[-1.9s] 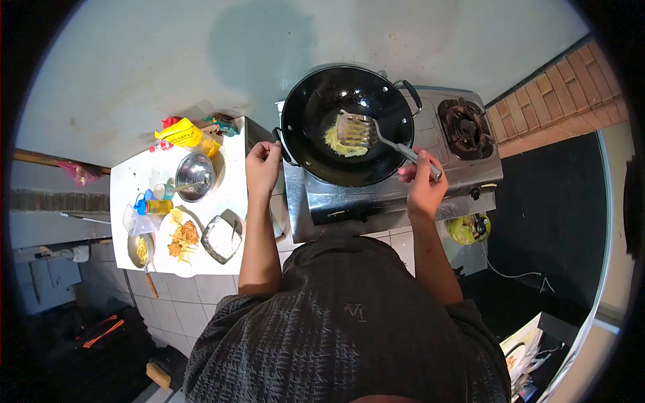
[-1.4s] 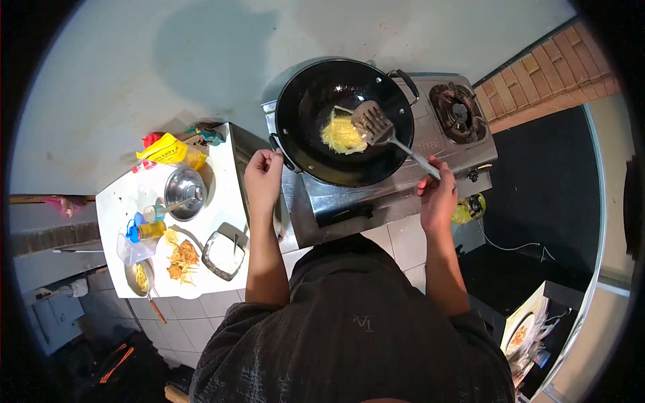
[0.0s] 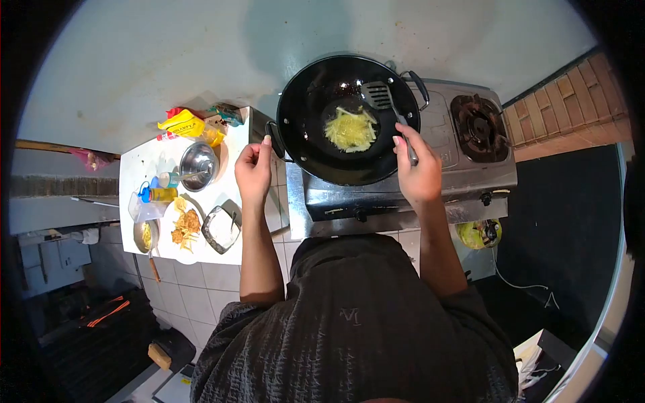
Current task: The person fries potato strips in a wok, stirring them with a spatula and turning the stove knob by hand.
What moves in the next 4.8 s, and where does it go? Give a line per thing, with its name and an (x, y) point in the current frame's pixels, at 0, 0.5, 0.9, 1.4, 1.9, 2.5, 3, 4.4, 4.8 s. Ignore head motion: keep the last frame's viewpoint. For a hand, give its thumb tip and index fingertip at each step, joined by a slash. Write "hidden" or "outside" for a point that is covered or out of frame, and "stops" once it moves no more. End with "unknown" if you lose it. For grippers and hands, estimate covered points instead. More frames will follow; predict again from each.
slotted metal spatula: (393, 111) (380, 126) (391, 104) (378, 108) (378, 126) (380, 141) (381, 128) (374, 139) (394, 133)
right hand: (399, 139)/(401, 127) (393, 149)/(393, 138) (399, 132)/(400, 120) (389, 131)/(388, 121) (396, 142)/(394, 134) (403, 158)/(399, 149) (393, 142)/(392, 131) (385, 162)/(384, 149) (423, 146)/(413, 141)

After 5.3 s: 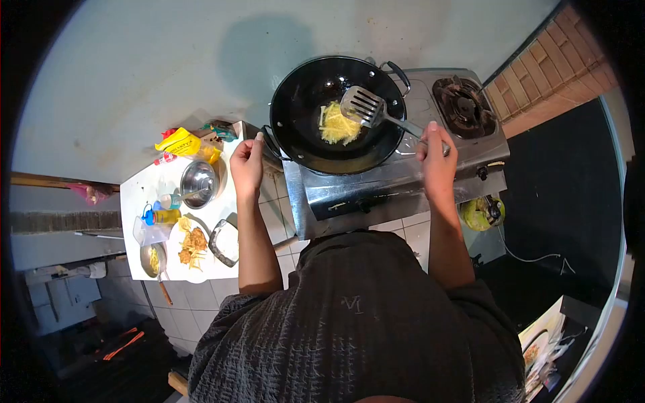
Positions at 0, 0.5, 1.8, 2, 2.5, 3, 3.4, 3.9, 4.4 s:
slotted metal spatula: (388, 118) (390, 121) (373, 109) (353, 102) (359, 113) (369, 111) (366, 115) (356, 117) (355, 109)
left hand: (260, 133)/(263, 145) (256, 131)/(258, 144) (262, 131)/(261, 150) (259, 134)/(259, 151) (256, 138)/(258, 153) (253, 120)/(251, 133) (265, 136)/(258, 142) (277, 131)/(266, 143) (275, 130)/(268, 146)
right hand: (434, 120)/(423, 137) (454, 134)/(432, 150) (380, 111)/(382, 117) (367, 111)/(369, 117) (367, 124)/(370, 128) (373, 131)/(379, 133) (368, 140)/(374, 138) (361, 141)/(366, 141) (367, 121)/(368, 120)

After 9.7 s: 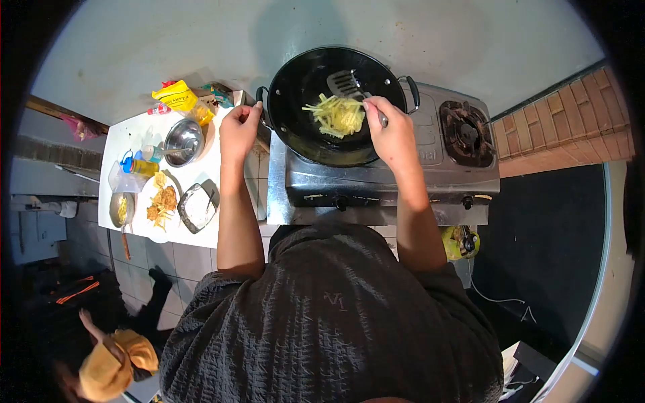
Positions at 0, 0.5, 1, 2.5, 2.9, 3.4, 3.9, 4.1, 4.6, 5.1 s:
slotted metal spatula: (361, 95) (359, 103) (371, 102) (356, 103) (369, 109) (353, 114) (359, 105) (358, 111) (375, 111) (380, 107)
left hand: (260, 102)/(256, 113) (259, 102)/(256, 113) (252, 107)/(249, 118) (247, 110)/(246, 121) (248, 111)/(246, 122) (251, 107)/(250, 118) (256, 101)/(250, 110) stops
right hand: (371, 102)/(372, 96) (371, 115)/(372, 111) (381, 113)/(382, 110) (365, 114)/(367, 110) (378, 118)/(379, 115) (363, 119)/(364, 115) (372, 117)/(373, 114) (371, 118)/(372, 115) (378, 114)/(378, 111) (384, 111)/(384, 106)

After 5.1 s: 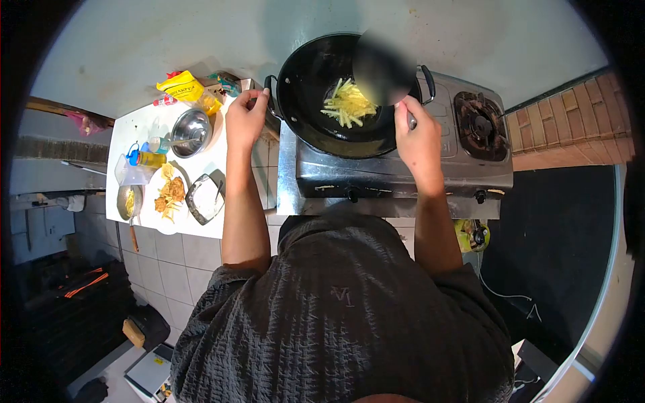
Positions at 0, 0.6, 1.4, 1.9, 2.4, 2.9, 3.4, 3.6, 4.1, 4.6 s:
slotted metal spatula: (395, 98) (377, 97) (376, 92) (375, 100) (363, 108) (386, 95) (377, 92) (387, 91) (368, 90) (383, 98)
right hand: (400, 101)/(400, 97) (395, 105)/(394, 103) (395, 104)/(395, 101) (391, 117)/(390, 114) (377, 120)/(377, 115) (396, 108)/(395, 104) (392, 105)/(393, 101) (394, 103)/(394, 98) (384, 103)/(385, 100) (397, 115)/(397, 112)

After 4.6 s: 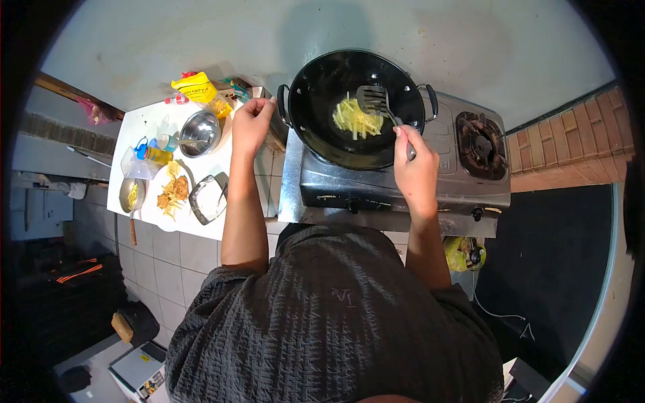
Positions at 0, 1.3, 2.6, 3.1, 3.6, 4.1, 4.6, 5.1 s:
slotted metal spatula: (388, 113) (385, 114) (384, 106) (377, 108) (372, 112) (388, 107) (392, 108) (391, 102)
right hand: (401, 130)/(401, 127) (394, 133)/(395, 128) (392, 125)/(393, 121) (387, 124)/(388, 120) (384, 125)/(385, 121) (400, 120)/(400, 117) (401, 118)/(402, 115) (397, 115)/(397, 112)

